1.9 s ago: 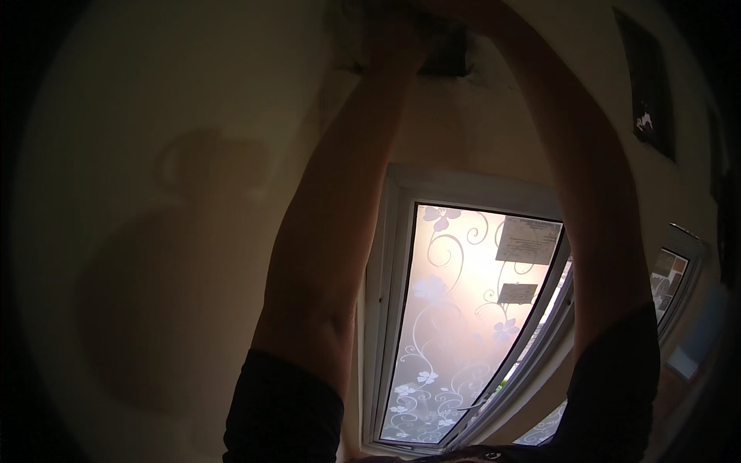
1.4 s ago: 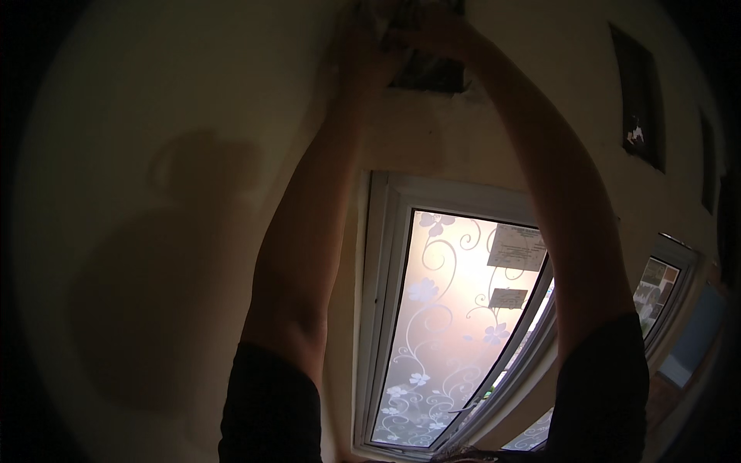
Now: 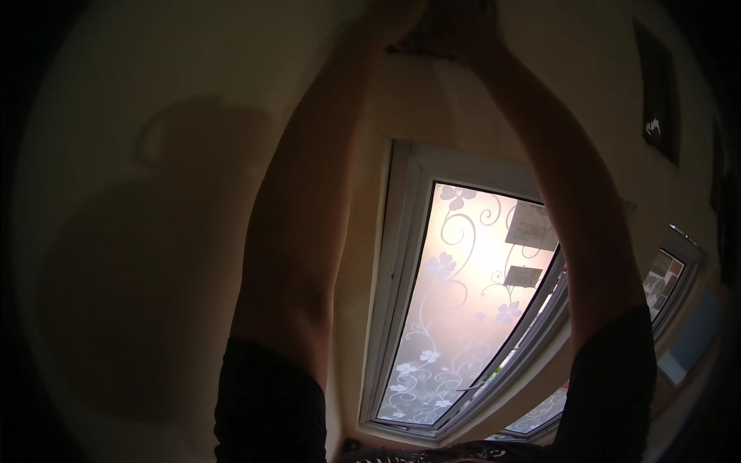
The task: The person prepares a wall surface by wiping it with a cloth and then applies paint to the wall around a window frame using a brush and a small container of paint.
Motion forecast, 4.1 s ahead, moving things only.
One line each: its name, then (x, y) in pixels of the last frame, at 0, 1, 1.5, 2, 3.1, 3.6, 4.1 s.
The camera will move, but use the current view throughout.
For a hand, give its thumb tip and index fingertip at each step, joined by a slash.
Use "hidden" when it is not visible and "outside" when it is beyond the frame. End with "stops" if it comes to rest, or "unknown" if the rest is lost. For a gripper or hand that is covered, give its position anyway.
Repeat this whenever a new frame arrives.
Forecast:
crumpled gray cloth: hidden outside outside outside outside (428, 24) (428, 24)
left hand: outside/(409, 6) (451, 15)/outside outside (437, 3)/(429, 11) (436, 8)/(434, 24) (365, 350)/(395, 350) (323, 462)/outside
right hand: (415, 37)/outside (443, 25)/outside (433, 21)/outside (431, 8)/outside (457, 29)/(467, 16) (379, 371)/(377, 352) (454, 453)/(459, 454)

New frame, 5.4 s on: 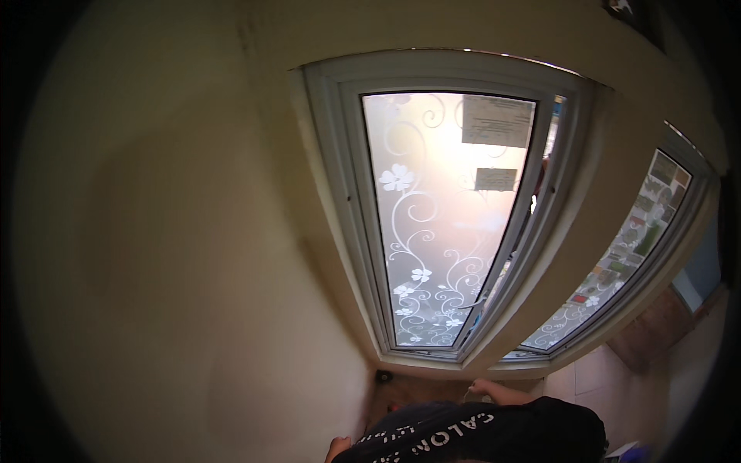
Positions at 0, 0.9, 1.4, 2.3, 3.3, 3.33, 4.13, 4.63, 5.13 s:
left hand: (349, 436)/(347, 444) (365, 409)/(360, 415) (356, 415)/(352, 421) (365, 438)/(363, 443) (388, 462)/outside outside (388, 453)/(379, 452) (387, 448)/(378, 443) (388, 441)/(382, 434)
right hand: (466, 391)/(469, 390) (469, 397)/(475, 398) (472, 401)/(475, 403) (472, 399)/(474, 400) (449, 425)/(453, 430) (449, 426)/(454, 431) (438, 446)/(446, 447) (427, 429)/(434, 431) (435, 404)/(440, 403)

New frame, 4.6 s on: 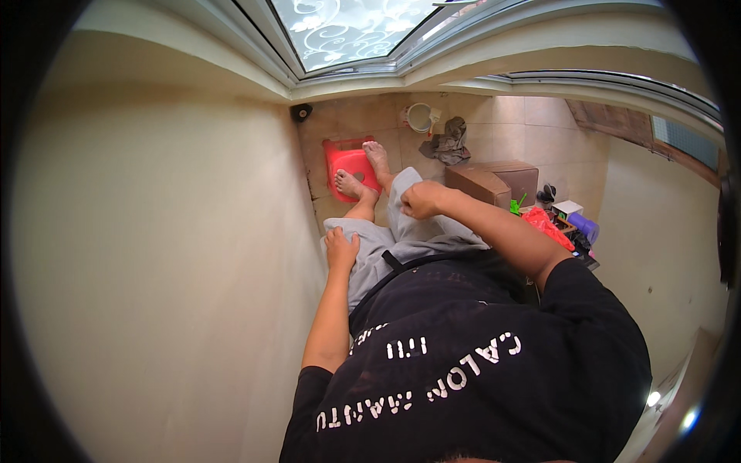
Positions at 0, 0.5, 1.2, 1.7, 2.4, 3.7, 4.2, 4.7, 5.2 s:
small white paint bucket: (419, 117) (419, 117) (419, 117) (419, 117) (419, 117) (419, 117) (425, 124) (420, 131) (400, 146)
wooden paintbrush: (434, 118) (434, 118) (434, 118) (434, 118) (430, 118) (439, 117) (440, 109) (417, 112) (383, 132)
left hand: (355, 235)/(340, 230) (354, 228)/(340, 217) (329, 205)/(323, 206) (331, 215)/(328, 214) (322, 262)/(312, 261) (325, 268)/(315, 265) (337, 245)/(331, 242) (340, 239)/(336, 239) (342, 221)/(329, 225)
right hand: (405, 213)/(413, 209) (401, 161)/(405, 157) (415, 137)/(420, 134) (436, 137)/(436, 140) (431, 128)/(435, 132) (434, 121)/(434, 120) (438, 120)/(440, 119) (428, 117)/(430, 113) (405, 124)/(407, 119)

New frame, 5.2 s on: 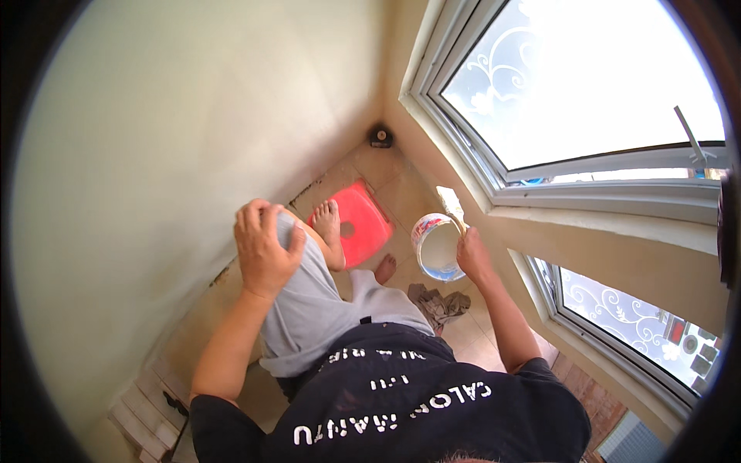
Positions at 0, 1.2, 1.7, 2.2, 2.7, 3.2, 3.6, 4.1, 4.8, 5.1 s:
small white paint bucket: (439, 247) outside hidden hidden hidden hidden hidden hidden hidden hidden
wooden paintbrush: (452, 208) outside outside hidden hidden hidden hidden hidden hidden hidden
left hand: (294, 223)/(277, 207) (337, 117)/(344, 124) unknown
right hand: (461, 238)/(467, 237) (399, 34)/(413, 25) outside unknown

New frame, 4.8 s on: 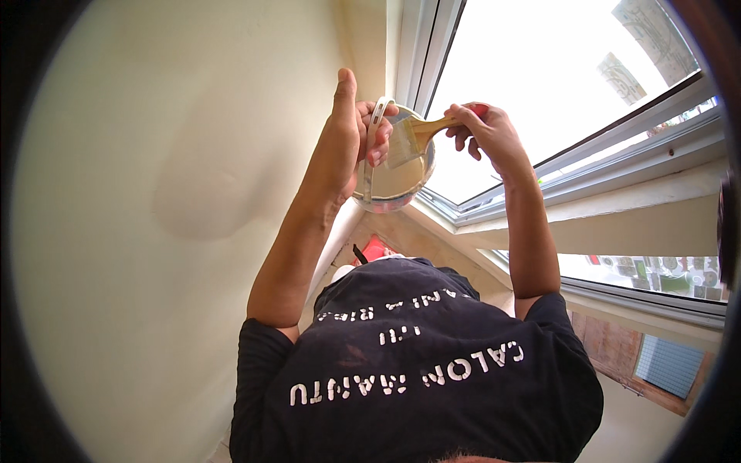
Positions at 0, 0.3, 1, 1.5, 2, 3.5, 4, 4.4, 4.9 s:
small white paint bucket: (390, 164) (389, 169) (372, 181) (367, 194) (362, 207) (360, 201) (368, 198) (364, 196) (358, 199)
wooden paintbrush: (417, 135) (425, 134) (475, 90) hidden hidden hidden hidden hidden hidden
left hand: (340, 70)/(398, 117) (332, 68)/(397, 114) (332, 113)/(385, 140) (355, 150)/(381, 169) (356, 168)/(377, 185) (362, 166)/(379, 184) (367, 161)/(380, 180) (366, 162)/(379, 181) (358, 162)/(371, 183)
right hand: (455, 106)/(450, 119) (481, 120)/(469, 127) (525, 115)/(512, 118) unknown

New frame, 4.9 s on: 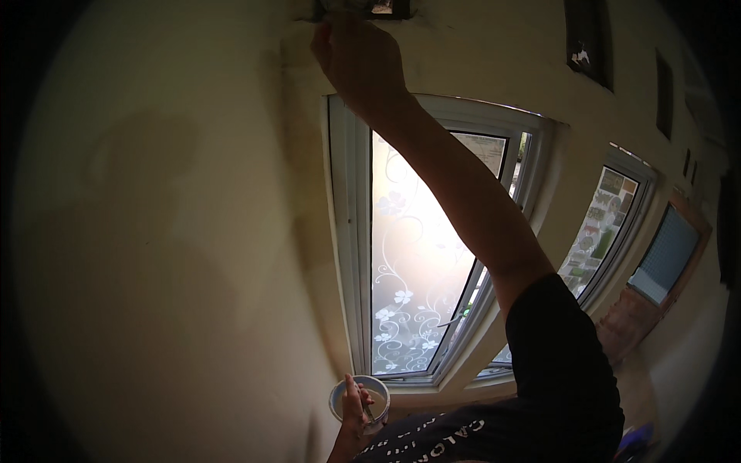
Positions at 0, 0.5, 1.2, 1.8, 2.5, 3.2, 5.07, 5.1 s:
small white paint bucket: (360, 400) (366, 399) (360, 405) (358, 406) (360, 400) (356, 381) stops
wooden paintbrush: (475, 39) (482, 45) (328, 21) (302, 93) (302, 145) (382, 338) (372, 343) (372, 343)
left hand: (346, 375)/(362, 386) (351, 374)/(367, 385) (348, 380)/(364, 388) (344, 382)/(361, 390) (345, 375)/(363, 383) (326, 352)/(360, 359) (303, 342)/(348, 349) (302, 344)/(348, 350)
right hand: (327, 33)/(342, 39) (495, 42)/(500, 43) (355, 12)/(358, 12) (320, 87)/(323, 88) (321, 157)/(323, 148) (394, 309)/(396, 316) (404, 328)/(401, 335) (404, 329)/(399, 336)

